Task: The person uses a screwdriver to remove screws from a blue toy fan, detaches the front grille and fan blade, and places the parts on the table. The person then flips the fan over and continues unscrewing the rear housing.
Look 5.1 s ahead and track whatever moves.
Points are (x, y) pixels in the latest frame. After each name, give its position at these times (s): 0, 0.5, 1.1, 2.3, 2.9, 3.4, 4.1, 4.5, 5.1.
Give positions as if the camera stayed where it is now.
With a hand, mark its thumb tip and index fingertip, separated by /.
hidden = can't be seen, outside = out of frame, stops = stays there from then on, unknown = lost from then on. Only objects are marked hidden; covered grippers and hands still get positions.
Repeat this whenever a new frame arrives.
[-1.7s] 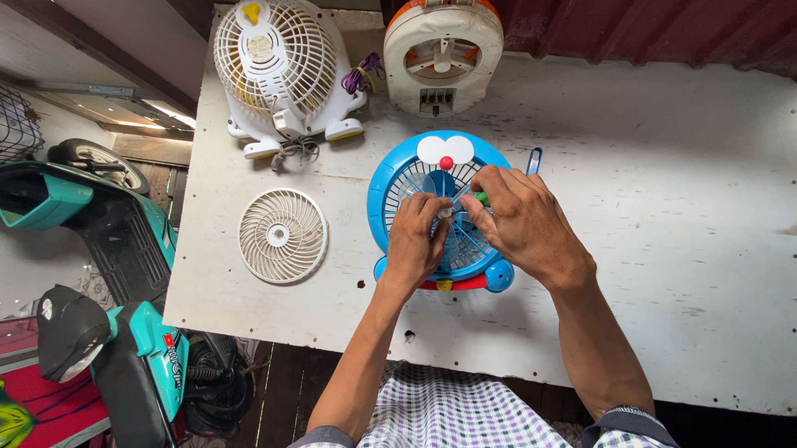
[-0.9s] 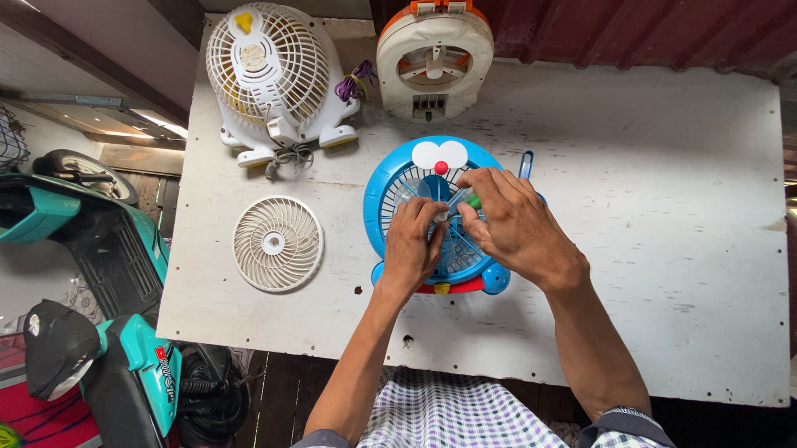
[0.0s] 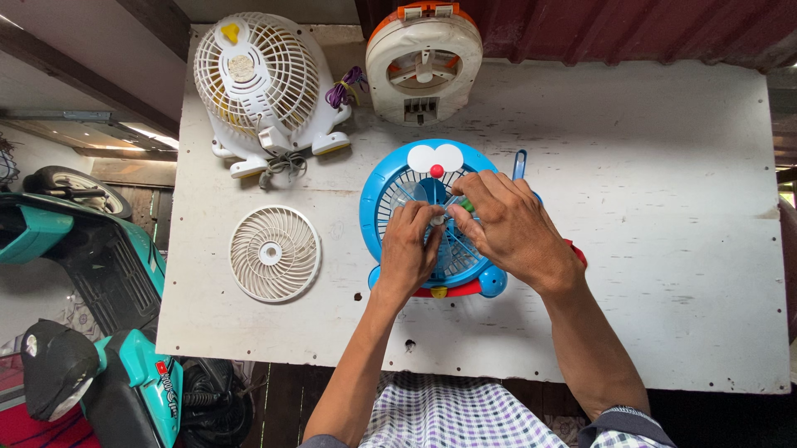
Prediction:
right hand: (448, 218)/(456, 195) (449, 215)/(456, 188) (449, 218)/(450, 187) (447, 221)/(453, 190) (448, 222)/(456, 188) (451, 215)/(456, 181) (451, 223)/(458, 189) (452, 218)/(453, 182) (453, 220)/(458, 179)

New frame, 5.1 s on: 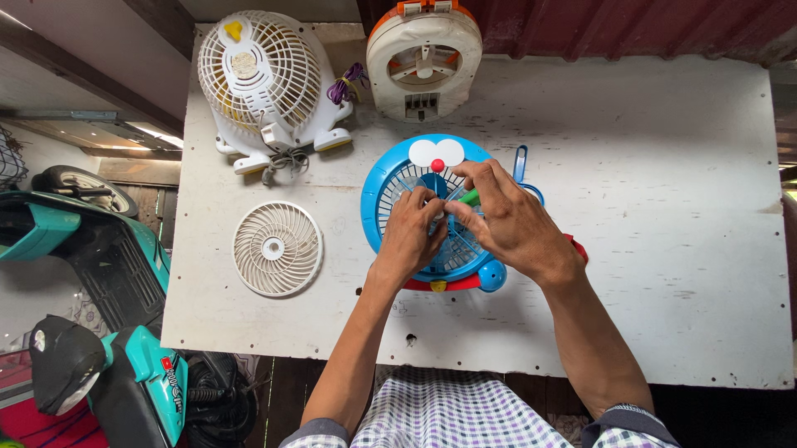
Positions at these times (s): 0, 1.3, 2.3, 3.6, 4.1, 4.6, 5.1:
green-handled screwdriver: (470, 197) (474, 197) (476, 199) (490, 194) (493, 190) (488, 193) (494, 188)
right hand: (451, 212)/(457, 172) (455, 208)/(457, 168) (461, 209)/(461, 169) (471, 200)/(478, 161) (471, 197)/(482, 158) (480, 205)/(478, 163) (487, 186)/(493, 160)

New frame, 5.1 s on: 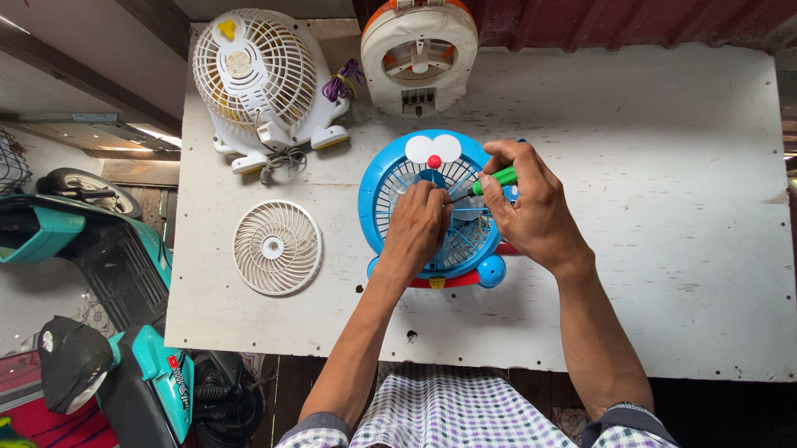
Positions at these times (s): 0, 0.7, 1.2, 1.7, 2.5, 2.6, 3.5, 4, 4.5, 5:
green-handled screwdriver: (489, 182) (397, 205) (315, 231) (295, 238) (295, 235) (298, 233) (411, 208) (438, 202) (434, 201) (428, 201)
left hand: (449, 207)/(444, 202) (373, 222)/(366, 215) (320, 246)/(315, 235) (313, 249)/(309, 237) (313, 247)/(309, 232) (315, 247)/(308, 231) (398, 223)/(392, 206) (418, 224)/(414, 205) (417, 222)/(416, 210) (409, 223)/(416, 211)
right hand: (483, 180)/(489, 153) (385, 205)/(387, 181) (305, 241)/(300, 225) (291, 248)/(288, 234) (294, 245)/(290, 231) (297, 242)/(291, 228) (398, 210)/(400, 178) (423, 203)/(423, 173) (415, 204)/(415, 176) (403, 205)/(419, 169)

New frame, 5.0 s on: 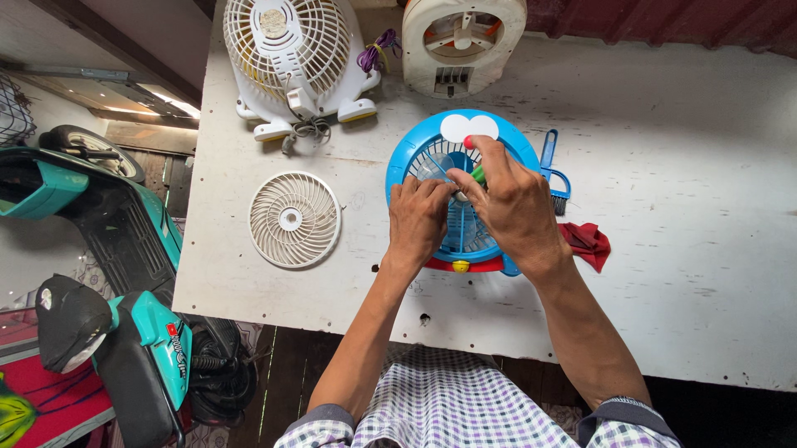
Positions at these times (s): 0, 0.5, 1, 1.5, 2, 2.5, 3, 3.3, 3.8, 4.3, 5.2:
right hand: (449, 178)/(471, 141) (452, 182)/(473, 156) (457, 181)/(471, 150) (455, 183)/(472, 174) (458, 181)/(466, 167) (459, 182)/(463, 157) (460, 183)/(474, 170) (455, 188)/(464, 165) (456, 186)/(458, 164) stops

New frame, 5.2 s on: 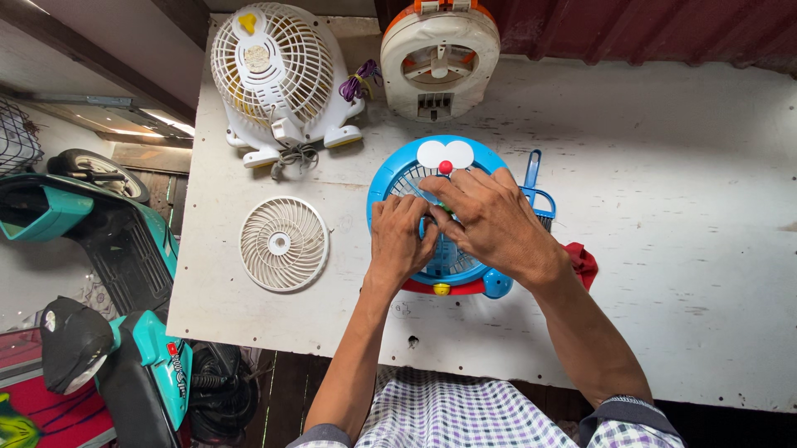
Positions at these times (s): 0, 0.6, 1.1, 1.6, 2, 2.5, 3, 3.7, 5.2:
green-handled screwdriver: (447, 205) (445, 206) (446, 206) (445, 204) (444, 198) (442, 191) (444, 189) (443, 193) (442, 198)
right hand: (431, 218)/(425, 188) (427, 219)/(422, 184) (428, 218)/(427, 180) (433, 220)/(422, 177) (432, 215)/(425, 178) (434, 207)/(423, 169) (437, 205)/(424, 157) (432, 208)/(418, 169) (441, 208)/(419, 171)

